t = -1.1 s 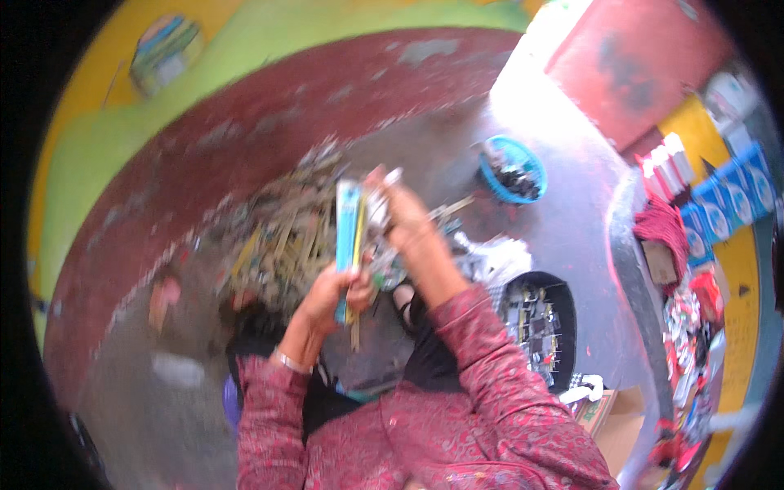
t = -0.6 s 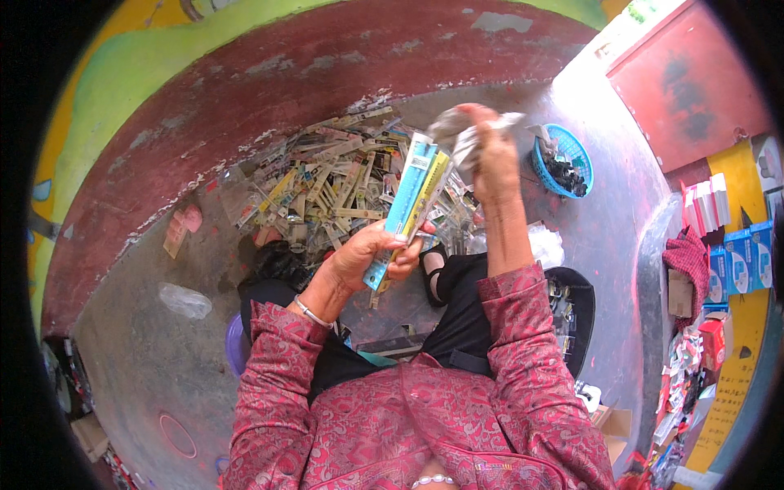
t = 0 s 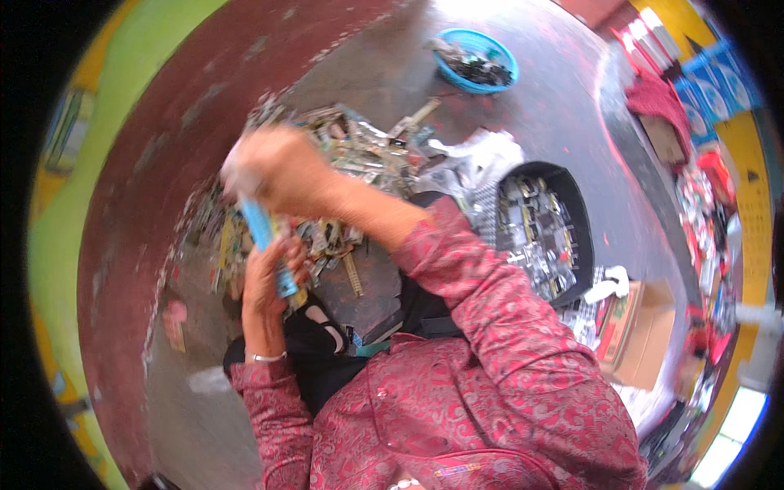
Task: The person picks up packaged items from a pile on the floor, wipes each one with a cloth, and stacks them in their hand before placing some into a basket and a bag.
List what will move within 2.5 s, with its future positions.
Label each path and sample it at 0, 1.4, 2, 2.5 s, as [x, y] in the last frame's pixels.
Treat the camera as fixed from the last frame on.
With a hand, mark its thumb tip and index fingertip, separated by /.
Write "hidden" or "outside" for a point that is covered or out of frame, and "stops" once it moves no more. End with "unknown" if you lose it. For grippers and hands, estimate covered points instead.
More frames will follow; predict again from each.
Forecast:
bundle of blue and yellow packaged rulers: [263, 230] [274, 192] [348, 150] [492, 153]
small whitish wiping cloth: [235, 165] [324, 173] hidden hidden
left hand: [279, 237]/[292, 224] [281, 197]/[290, 191] [354, 178]/[353, 182] [406, 183]/[410, 175]
right hand: [249, 181]/[242, 174] [323, 191]/[326, 187] [336, 144]/[325, 159] [492, 133]/[482, 142]

